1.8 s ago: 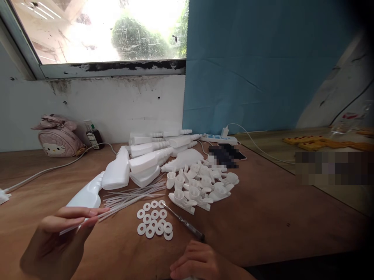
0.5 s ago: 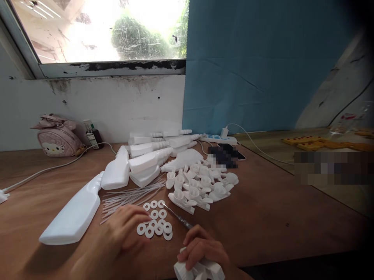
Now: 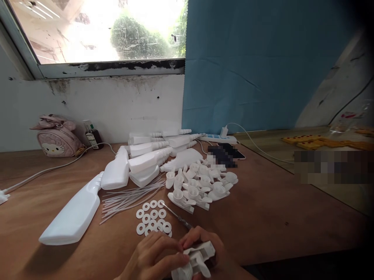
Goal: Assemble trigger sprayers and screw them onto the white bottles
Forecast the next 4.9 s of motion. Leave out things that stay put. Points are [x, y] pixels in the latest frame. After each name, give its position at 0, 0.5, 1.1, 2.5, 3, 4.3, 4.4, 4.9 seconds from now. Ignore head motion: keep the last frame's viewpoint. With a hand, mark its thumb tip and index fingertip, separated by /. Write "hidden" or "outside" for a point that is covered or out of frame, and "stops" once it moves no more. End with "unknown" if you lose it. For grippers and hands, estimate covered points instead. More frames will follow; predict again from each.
white trigger sprayer head: [193, 261] [149, 232] [150, 225] [165, 240] [162, 213] [156, 204] stops
slim screwdriver: [183, 222] [183, 222] [186, 228] [191, 242] [193, 209] [176, 213] [173, 219] [185, 203]
left hand: [180, 276]/[187, 259] [144, 236]/[145, 221] [155, 227]/[153, 214] [165, 248]/[169, 228] [163, 223]/[167, 207] [156, 211]/[159, 197] [157, 212]/[159, 197] [153, 208]/[161, 199]
right hand: outside/[187, 251] [197, 233]/[195, 227] [203, 240]/[201, 233] [199, 249]/[215, 257] [195, 212]/[213, 214] [175, 220]/[183, 227] [173, 226]/[177, 242] [183, 204]/[196, 205]

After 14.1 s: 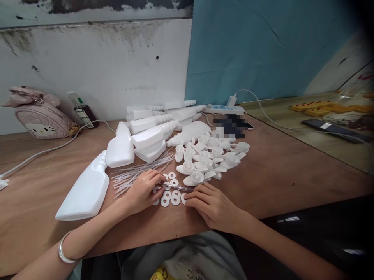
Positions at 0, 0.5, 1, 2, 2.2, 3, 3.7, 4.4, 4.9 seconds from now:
white trigger sprayer head: [196, 178] [196, 178] [194, 179] [183, 197] [172, 203] [164, 193] [157, 177] [162, 186] [157, 186]
white ring gasket: [185, 198] [188, 201] hidden hidden hidden hidden [185, 194] [168, 183] hidden
left hand: [162, 187]/[167, 183] [162, 185]/[166, 183] [162, 186]/[166, 185] [169, 200]/[173, 178] [170, 204]/[174, 188] [163, 198]/[169, 201] [155, 182]/[157, 170] [160, 180]/[168, 172] [159, 178]/[165, 175]
right hand: [194, 202]/[188, 206] [201, 209]/[191, 209] [204, 183]/[198, 186] [195, 210]/[191, 216] [187, 211]/[179, 212] [185, 180]/[173, 180] [183, 193]/[175, 182] [168, 178]/[168, 179] [168, 182]/[167, 187]

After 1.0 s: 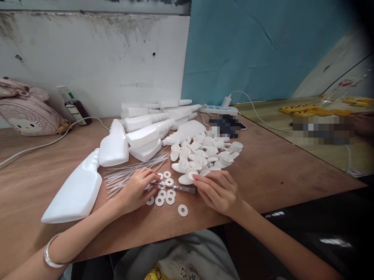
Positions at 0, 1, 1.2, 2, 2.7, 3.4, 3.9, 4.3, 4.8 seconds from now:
white trigger sprayer head: [189, 178] [178, 197] [166, 202] [159, 193] [152, 176] [157, 185] [152, 186] [154, 181] [151, 182]
white ring gasket: hidden hidden hidden hidden [180, 194] [163, 182] hidden hidden hidden
left hand: [157, 185]/[161, 184] [164, 199]/[168, 177] [165, 204]/[169, 187] [157, 197]/[164, 201] [150, 182]/[152, 169] [155, 179]/[164, 171] [154, 177]/[160, 174] [154, 182]/[155, 174] [153, 189]/[147, 178]
right hand: [199, 182]/[193, 185] [189, 210]/[186, 215] [182, 211]/[174, 212] [181, 179]/[168, 179] [178, 192]/[171, 182] [163, 177]/[163, 179] [163, 182]/[162, 186] [164, 179]/[165, 187] [161, 183]/[161, 187]

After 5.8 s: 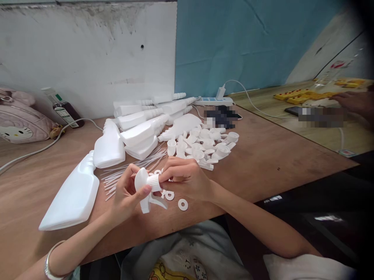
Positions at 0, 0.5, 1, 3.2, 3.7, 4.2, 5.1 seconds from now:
white trigger sprayer head: [147, 187] [147, 186] [146, 185] [150, 194] [151, 198] [151, 195] [145, 183]
left hand: [151, 184]/[144, 181] [147, 174]/[152, 182] [147, 172]/[158, 173] [155, 181]/[152, 198] [155, 184]/[157, 194] [154, 180]/[157, 196] [146, 169]/[145, 189]
right hand: [159, 184]/[161, 189] [164, 178]/[161, 179] [165, 187]/[160, 190] unknown

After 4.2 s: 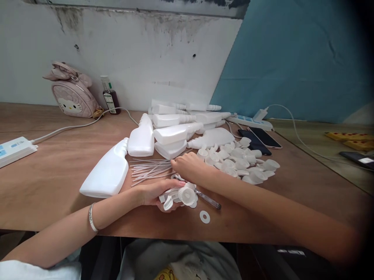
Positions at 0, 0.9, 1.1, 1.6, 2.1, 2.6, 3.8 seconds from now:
white trigger sprayer head: [180, 196] [176, 182] [177, 182] [178, 184] [177, 184] [183, 188] [181, 190]
translucent dip tube: hidden [279, 109] [287, 150] [269, 185] [284, 199] [304, 231] [273, 215]
left hand: [187, 182]/[184, 199] [179, 169]/[175, 188] [179, 170]/[173, 190] [181, 174]/[179, 192] [183, 172]/[178, 181] [189, 180]/[186, 184] [191, 185]/[187, 185]

